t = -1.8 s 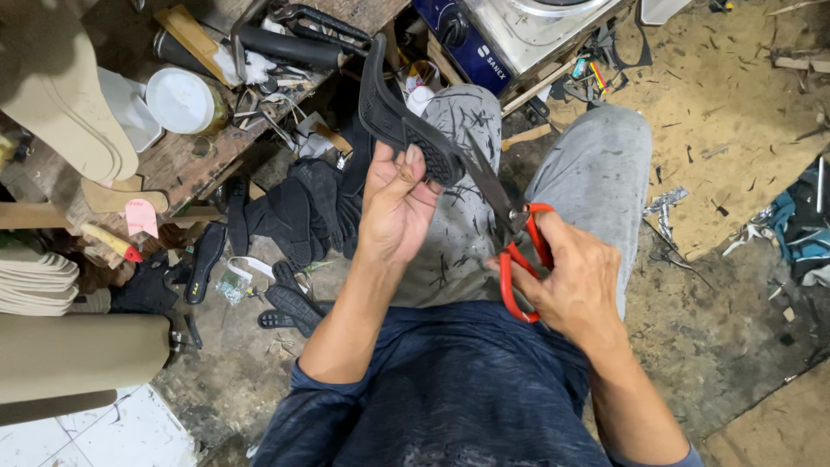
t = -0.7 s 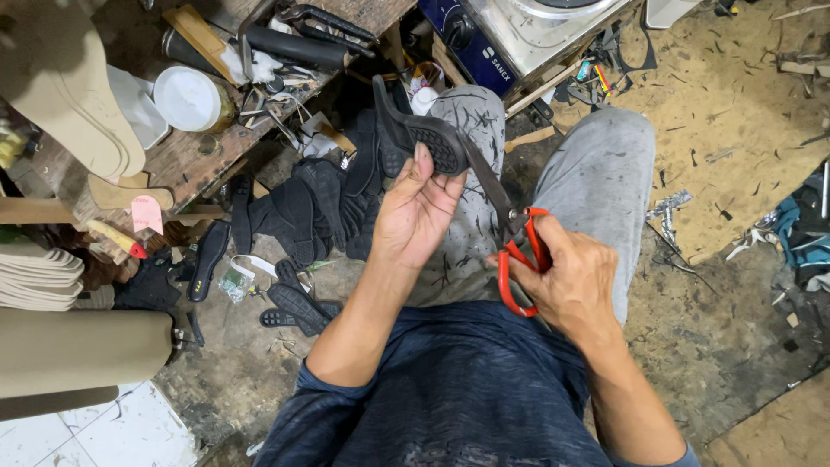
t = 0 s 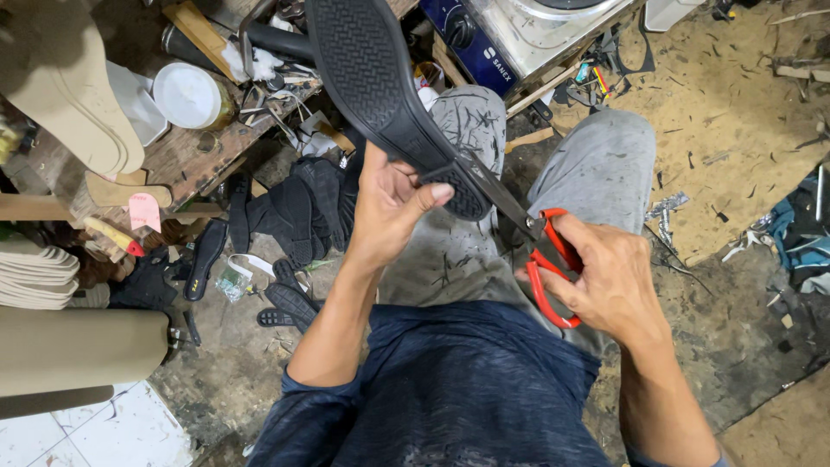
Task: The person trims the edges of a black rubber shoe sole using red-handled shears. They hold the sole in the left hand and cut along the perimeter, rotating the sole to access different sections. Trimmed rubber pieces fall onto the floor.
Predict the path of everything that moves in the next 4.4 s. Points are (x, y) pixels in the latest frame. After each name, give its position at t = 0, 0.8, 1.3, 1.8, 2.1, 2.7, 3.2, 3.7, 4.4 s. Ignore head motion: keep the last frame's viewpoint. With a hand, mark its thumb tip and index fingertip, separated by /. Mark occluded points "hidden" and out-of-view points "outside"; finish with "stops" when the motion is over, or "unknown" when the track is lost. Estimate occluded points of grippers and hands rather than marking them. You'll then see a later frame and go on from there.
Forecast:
red-handled shears: (538, 233) (548, 231) (532, 233) (537, 217) (542, 212) (546, 214) (555, 218) (561, 221) (580, 223)
black rubber shoe sole: (392, 110) (444, 162) (435, 178) (433, 204) (447, 216) (425, 225) (415, 234) stops
left hand: (448, 187)/(413, 115) (441, 176)/(422, 140) (429, 183)/(398, 109) (389, 149)/(437, 128) (415, 177)/(451, 124) (399, 183)/(458, 136) (402, 176)/(461, 152) (402, 183)/(460, 163) (405, 181)/(467, 154)
right hand: (527, 269)/(553, 236) (528, 256)/(553, 241) (514, 268)/(534, 229) (511, 249)/(561, 221) (518, 250)/(567, 209) (529, 256)/(584, 222) (544, 263)/(605, 232) (552, 264)/(606, 230) (557, 256)/(600, 231)

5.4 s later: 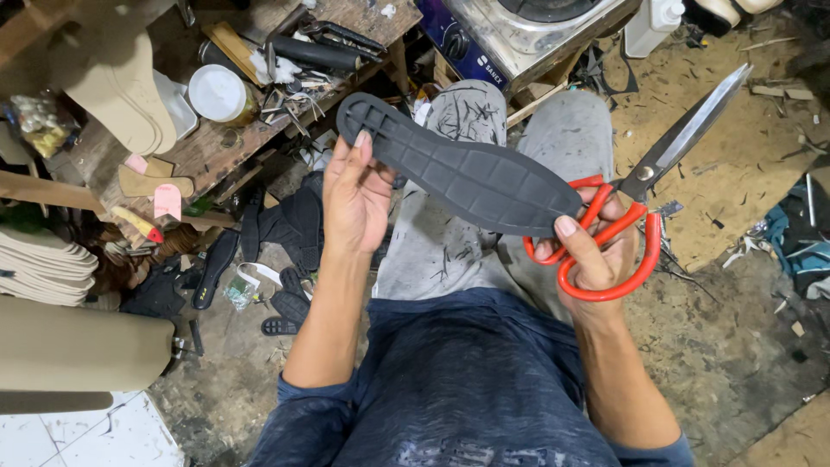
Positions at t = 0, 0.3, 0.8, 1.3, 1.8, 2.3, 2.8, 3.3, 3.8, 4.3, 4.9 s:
red-handled shears: (635, 188) (597, 194) (557, 219) (617, 234) (665, 245) (765, 305) (784, 342) (734, 311) (665, 266) (646, 252) (552, 244)
black rubber shoe sole: (460, 171) (450, 173) (396, 165) (351, 216) (385, 145) stops
black rubber shoe sole: hidden hidden hidden hidden (389, 251) (389, 251) (390, 267) (349, 227) (494, 239) (505, 222) (500, 166)
spare black rubber shoe soles: hidden hidden hidden hidden hidden hidden (396, 265) (352, 228) (502, 241) (516, 225) (549, 184)
left hand: (367, 136)/(373, 112) (460, 187)/(422, 129) (423, 172)/(359, 122) (356, 204)/(354, 191) (383, 163)/(375, 159) (423, 245)/(420, 216) (416, 256)/(419, 252) (375, 226)/(371, 231) (490, 256)/(513, 212) (537, 258)/(543, 204) (468, 151)/(487, 134)
right hand: (564, 220)/(576, 198) (560, 219)/(559, 211) (531, 242)/(577, 232) (605, 235)/(595, 245) (687, 241)/(643, 256) (797, 293)/(744, 304) (822, 319)/(772, 329) (778, 292)/(717, 295) (682, 270)/(635, 266) (648, 260)/(612, 256) (521, 276)/(524, 254)

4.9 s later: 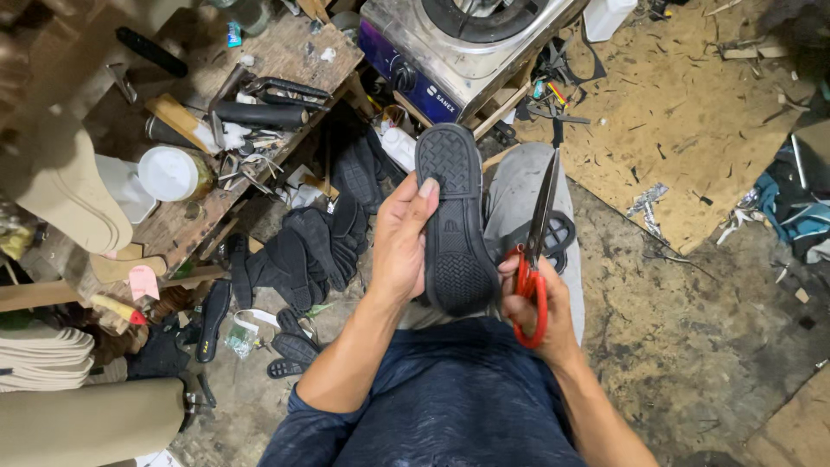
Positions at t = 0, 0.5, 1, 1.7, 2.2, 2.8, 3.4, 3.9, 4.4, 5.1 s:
red-handled shears: (533, 259) (514, 294) (556, 258) (510, 277) (516, 287) (516, 286) (515, 273) (514, 257) (533, 288) (503, 254)
black rubber shoe sole: (453, 221) (444, 220) (461, 217) (392, 176) (400, 180) (422, 203) (442, 236) (458, 257) (449, 244) (434, 261)
left hand: (431, 186)/(448, 164) (461, 206)/(422, 140) (473, 241)/(467, 183) (433, 206)/(416, 151) (421, 199)/(410, 145) (436, 213)/(429, 171) (445, 226)/(431, 173) (460, 247)/(457, 200) (440, 223)/(435, 181) (422, 206)/(418, 173)
right hand: (506, 298)/(508, 271) (491, 298)/(511, 280) (511, 287)/(527, 268) (505, 311)/(523, 293) (511, 315)/(522, 303) (511, 303)/(522, 297) (502, 290)/(515, 284) (507, 278)/(525, 269) (508, 320)/(521, 307) (489, 286)/(519, 255)

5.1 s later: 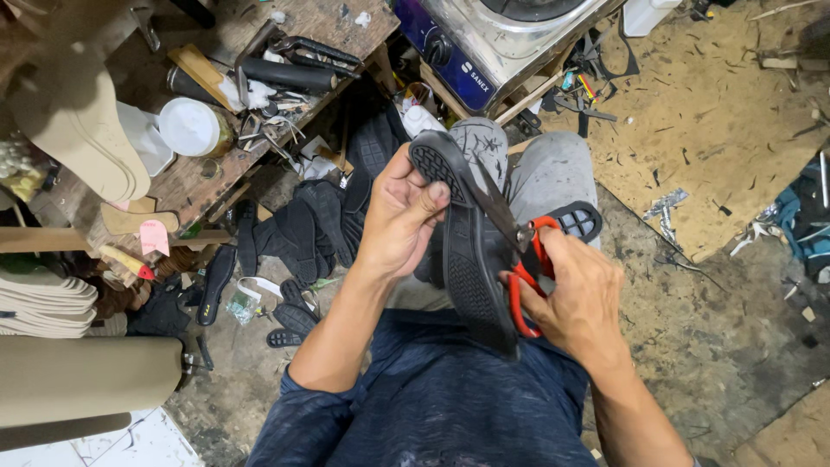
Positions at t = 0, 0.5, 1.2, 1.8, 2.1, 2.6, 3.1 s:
red-handled shears: (521, 244) (528, 238) (529, 233) (537, 239) (527, 239) (527, 247) (595, 224)
black rubber shoe sole: (467, 240) (469, 242) (450, 199) (427, 194) (437, 203) (424, 207) (319, 59)
left hand: (448, 186)/(445, 153) (453, 199)/(449, 171) (451, 203)/(452, 159) (424, 201)/(437, 151) (424, 209)/(451, 163) (407, 210)/(450, 166) (288, 108)/(235, 84)
right hand: (503, 275)/(538, 246) (505, 271)/(546, 247) (506, 269)/(550, 243) (519, 274)/(558, 248) (511, 276)/(548, 244) (523, 288)/(556, 253) (574, 246)/(586, 239)

